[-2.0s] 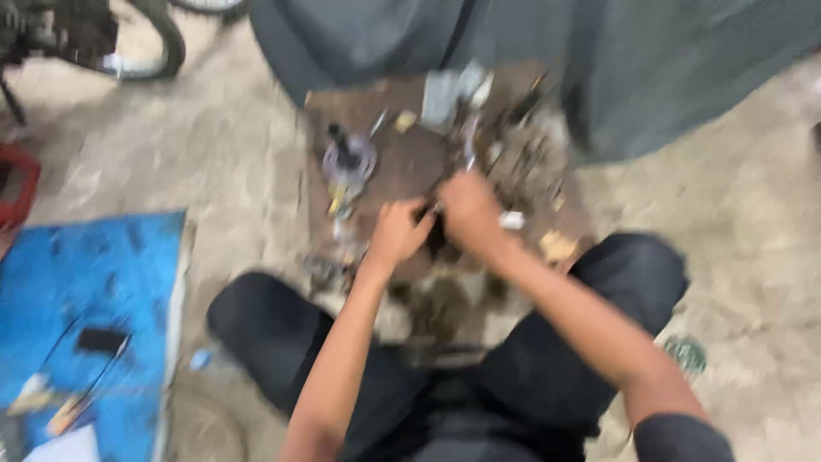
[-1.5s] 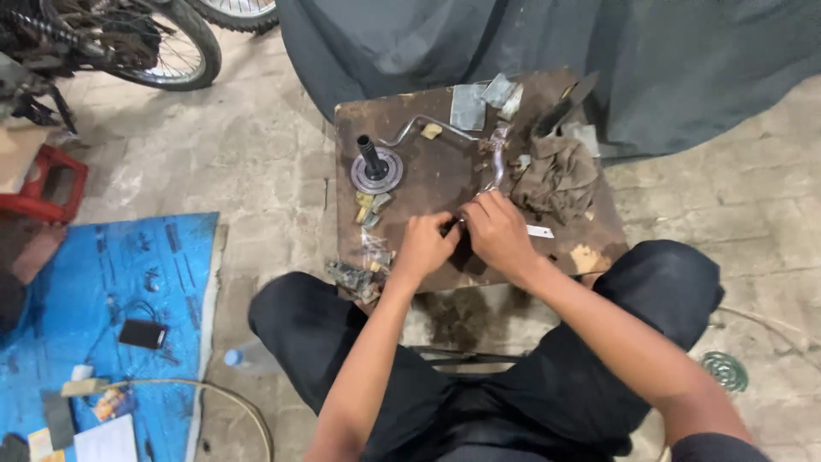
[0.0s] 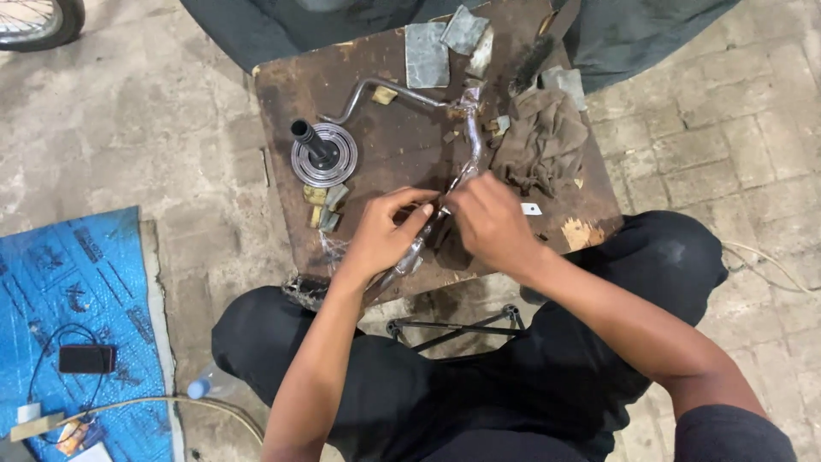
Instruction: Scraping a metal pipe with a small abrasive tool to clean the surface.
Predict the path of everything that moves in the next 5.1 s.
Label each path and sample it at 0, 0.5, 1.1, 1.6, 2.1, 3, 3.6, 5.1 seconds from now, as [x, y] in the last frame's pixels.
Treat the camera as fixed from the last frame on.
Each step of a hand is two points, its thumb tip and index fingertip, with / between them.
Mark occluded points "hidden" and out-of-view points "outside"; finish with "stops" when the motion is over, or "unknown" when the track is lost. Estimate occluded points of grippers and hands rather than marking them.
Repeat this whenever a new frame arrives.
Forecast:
small abrasive piece: [448, 196] [454, 192] [465, 185] [448, 192] [445, 196] [439, 199] [442, 192] [452, 202]
right hand: [450, 196]/[449, 197] [461, 189]/[459, 191] [467, 182]/[466, 175] [452, 191]/[449, 193] [450, 196]/[448, 199] [449, 196]/[447, 201] [449, 190]/[449, 195] [458, 194]/[460, 204]

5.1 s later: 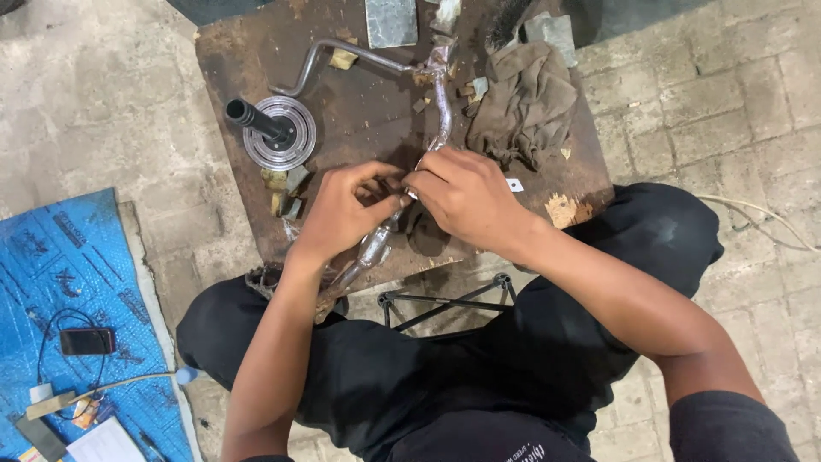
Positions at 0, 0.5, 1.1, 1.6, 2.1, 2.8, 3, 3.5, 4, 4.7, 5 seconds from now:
right hand: [410, 175]/[416, 185] [411, 180]/[416, 185] [410, 175]/[412, 181] [407, 182]/[406, 181] [411, 178]/[407, 178] [415, 174]/[409, 174] [416, 173]/[410, 173] [403, 172]/[401, 172] [408, 167]/[406, 171] [409, 171]/[407, 172] [405, 174]/[404, 178]

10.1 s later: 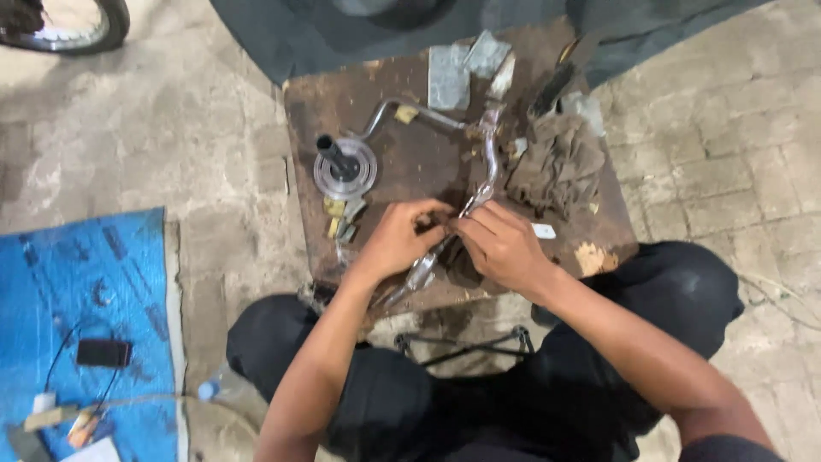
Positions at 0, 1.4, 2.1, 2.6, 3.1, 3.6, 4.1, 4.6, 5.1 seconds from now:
small abrasive piece: [454, 222] [488, 203] [480, 211] [468, 243] [478, 246] [485, 235] [473, 236] [468, 244] [466, 248]
left hand: [443, 231]/[453, 214] [459, 216]/[455, 212] [460, 221]/[462, 217] [452, 251]/[456, 213] [460, 247]/[454, 208] [460, 235]/[459, 210] [467, 240]/[473, 229] [458, 249]/[466, 233] [455, 252]/[463, 247]
right hand: [458, 217]/[459, 222] [494, 203]/[489, 198] [490, 207]/[485, 208] [474, 253]/[475, 254] [493, 268]/[495, 267] [493, 234]/[488, 236] [482, 239]/[484, 229] [470, 251]/[474, 242] [473, 249]/[470, 244]

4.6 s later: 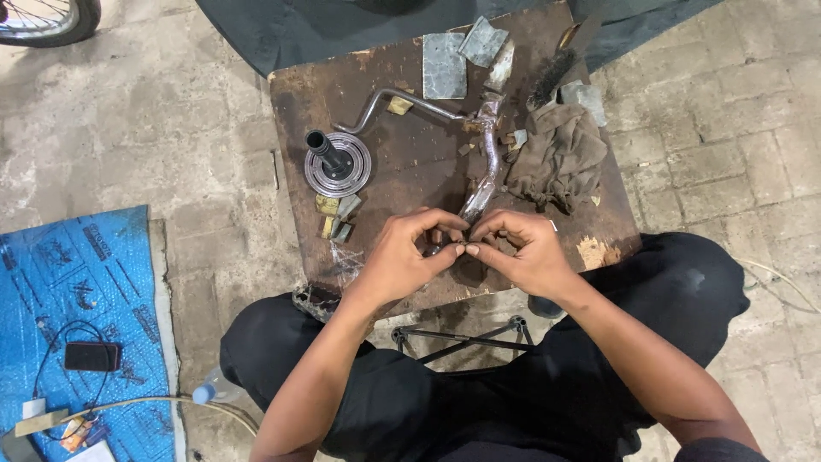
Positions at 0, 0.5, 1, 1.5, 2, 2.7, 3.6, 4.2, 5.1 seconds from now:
small abrasive piece: [466, 243] [465, 247] [490, 192] [483, 197] stops
left hand: [456, 249]/[464, 232] [453, 252]/[461, 246] [459, 233]/[462, 219] [466, 253]/[457, 217] [464, 249]/[455, 219] [465, 247]/[454, 217] [467, 252]/[453, 220] stops
right hand: [468, 249]/[472, 240] [471, 248]/[468, 243] [499, 192]/[494, 194] [492, 191]/[489, 197] [491, 201]/[485, 201] [492, 200]/[490, 206] [491, 198]/[487, 203] [489, 197]/[486, 205] [492, 205]/[490, 204]

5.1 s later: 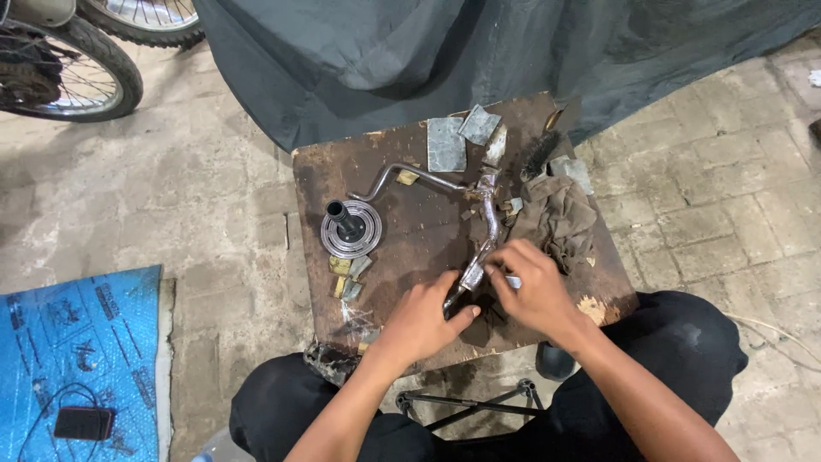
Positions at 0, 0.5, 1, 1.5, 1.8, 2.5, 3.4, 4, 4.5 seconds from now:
small abrasive piece: [484, 263] [483, 265] [470, 280] [486, 256] [487, 247] [473, 275] [487, 252] [475, 272] [473, 272]
right hand: [490, 267]/[488, 265] [490, 266]/[486, 267] [481, 279]/[475, 279] [494, 259]/[487, 265] [496, 256]/[491, 263] [488, 271]/[477, 278] [496, 263]/[485, 264] [486, 266]/[481, 269] [481, 269]/[476, 271]

